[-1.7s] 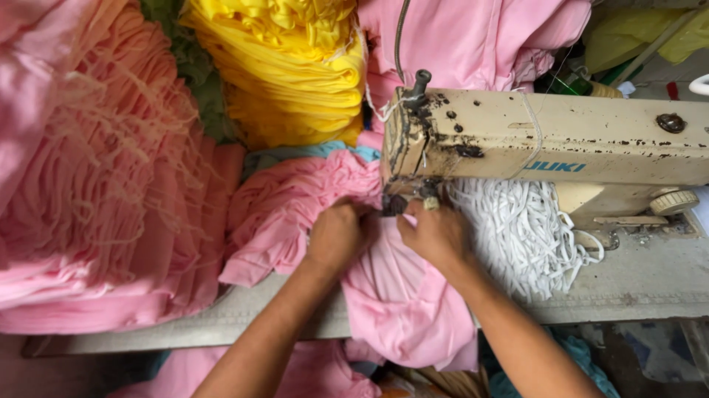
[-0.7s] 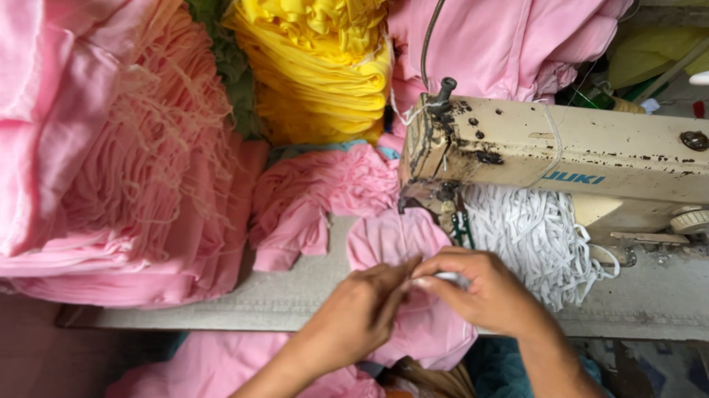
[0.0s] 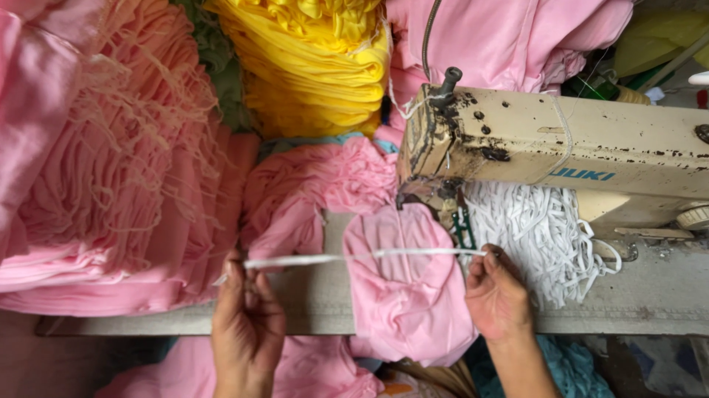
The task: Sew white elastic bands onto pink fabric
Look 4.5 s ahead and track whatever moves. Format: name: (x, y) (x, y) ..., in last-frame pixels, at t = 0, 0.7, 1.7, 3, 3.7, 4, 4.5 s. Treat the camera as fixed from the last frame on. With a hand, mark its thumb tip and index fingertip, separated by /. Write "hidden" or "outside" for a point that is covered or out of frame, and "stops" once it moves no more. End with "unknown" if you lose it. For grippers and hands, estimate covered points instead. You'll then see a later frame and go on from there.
pink fabric piece: (408, 285) (408, 285) (415, 313) (415, 321) (428, 314) (427, 314) (386, 319)
white elastic band: (360, 255) (389, 314) (401, 281) (416, 267) hidden hidden hidden
green thread snips: (463, 229) (463, 229) (463, 229) (463, 229) (463, 229) (463, 229) (496, 231)
left hand: (232, 272)/(232, 263) (384, 304)/(391, 268) (401, 237)/(394, 235) (390, 234)/(397, 235) (443, 262)/(417, 219) (437, 263)/(421, 220) (406, 258)/(408, 246)
right hand: (488, 259)/(486, 249) (392, 312)/(393, 302) (410, 237)/(406, 233) (435, 247)/(413, 239) (634, 268)/(632, 258) (573, 255)/(583, 253) (484, 242)/(483, 231)

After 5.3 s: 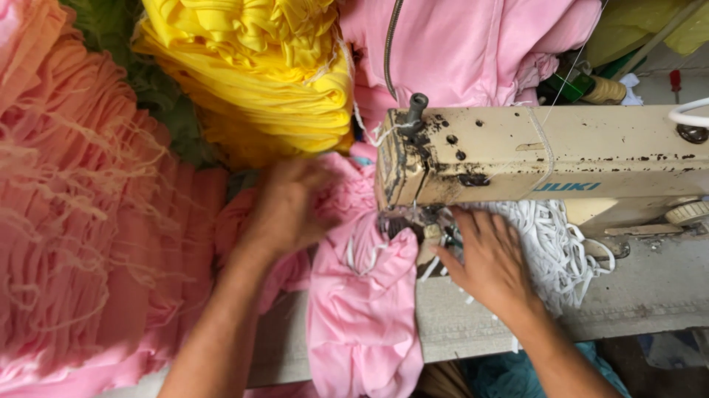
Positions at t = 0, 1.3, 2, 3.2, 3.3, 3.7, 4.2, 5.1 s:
pink fabric piece: (363, 307) (360, 275) (326, 296) (291, 302) (287, 300) (288, 281) (309, 264) (302, 302)
white elastic band: (363, 259) (363, 259) (363, 259) (347, 245) hidden hidden hidden hidden
bunch of gathered pink fabric pieces: (305, 210) hidden (567, 385) stops
left hand: (338, 226)/(344, 184) (350, 289)/(357, 273) (283, 305)/(297, 281) (388, 306)/(354, 317) (371, 289)/(379, 274) (368, 265)/(382, 249) (339, 254)/(339, 240) outside/(399, 343)

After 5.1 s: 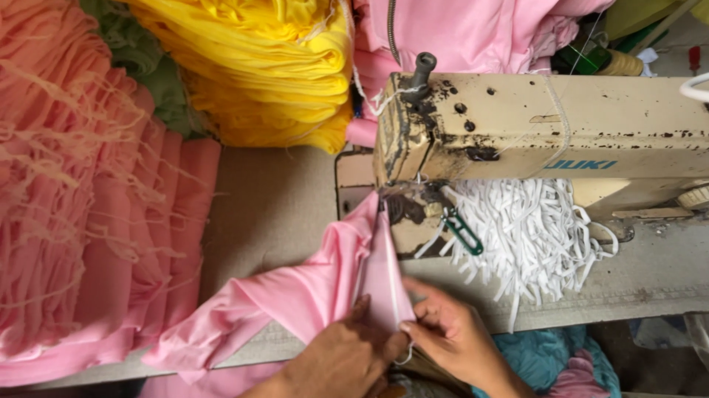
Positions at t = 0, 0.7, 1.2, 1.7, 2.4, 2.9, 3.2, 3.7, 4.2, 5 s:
pink fabric piece: (305, 287) (288, 271) (323, 240) (288, 266) (285, 283) (282, 260) (279, 233) (278, 250) (311, 289) (285, 264)
left hand: (401, 388)/(405, 331) (373, 270)/(389, 252) (343, 261)/(342, 238) (378, 263)/(370, 243) (397, 322)/(359, 330) (366, 272)/(385, 261) (358, 232)/(365, 219) (369, 268)/(356, 271) (394, 378)/(406, 345) (366, 260)/(387, 239)
right hand: (402, 328)/(402, 279) (394, 313)/(385, 311) (383, 249)/(369, 236) (383, 343)/(386, 340) (391, 358)/(390, 354) (392, 310)/(386, 309) (384, 252)/(375, 248) (372, 325)/(388, 322) (405, 332)/(399, 292) (393, 294)/(390, 298)

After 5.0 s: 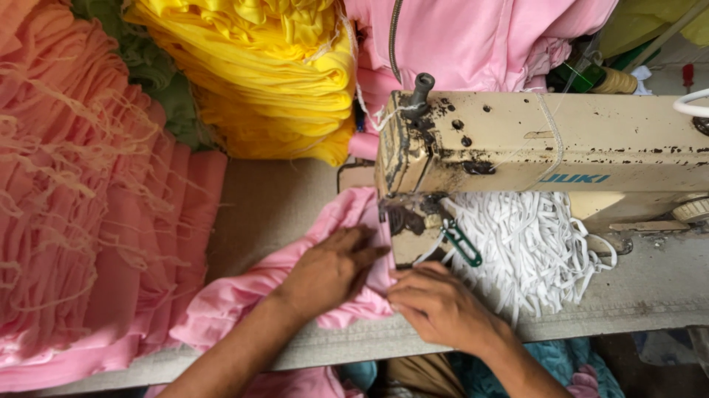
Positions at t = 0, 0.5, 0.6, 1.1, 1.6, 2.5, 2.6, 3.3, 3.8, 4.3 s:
pink fabric piece: (288, 271) (297, 269) (309, 280) (313, 287) (300, 260) (285, 224) (284, 220) (274, 239) stops
pink fabric piece: hidden hidden hidden hidden hidden hidden hidden (268, 385) (265, 392) (407, 352)
left hand: (367, 268)/(387, 248) (371, 334)/(355, 329) (399, 370)/(368, 365) (367, 290)/(398, 260) (363, 248)/(382, 229) (347, 213)/(346, 200) (338, 240)/(338, 229) (305, 350)/(305, 346) (214, 395)/outside (377, 285)/(389, 277)
right hand: (393, 302)/(390, 305) (394, 303)/(382, 286) (392, 363)/(401, 358) (399, 385)/(408, 386) (383, 321)/(385, 322) (354, 273)/(341, 239) (355, 295)/(347, 257) (311, 372)/(307, 334) outside/(324, 365) (427, 287)/(429, 290)

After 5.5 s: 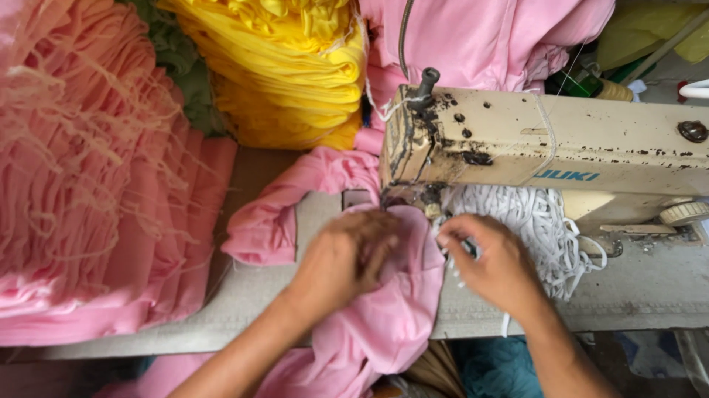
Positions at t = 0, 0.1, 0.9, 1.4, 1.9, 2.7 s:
pink fabric piece: (382, 298) (374, 311) (374, 311) (374, 311) (374, 311) (384, 327)
white elastic band: (456, 248) (422, 265) (314, 284) (376, 341) (374, 351) (388, 306)
left hand: (392, 244)/(395, 224) (413, 268)/(423, 230) (181, 303)/(184, 292) (364, 326)/(369, 286) (364, 316)/(378, 282) (387, 257)/(384, 252)
right hand: (444, 245)/(438, 235) (419, 271)/(414, 268) (468, 282)/(465, 271) (382, 330)/(377, 321) (377, 318)/(381, 312) (398, 259)/(397, 253)

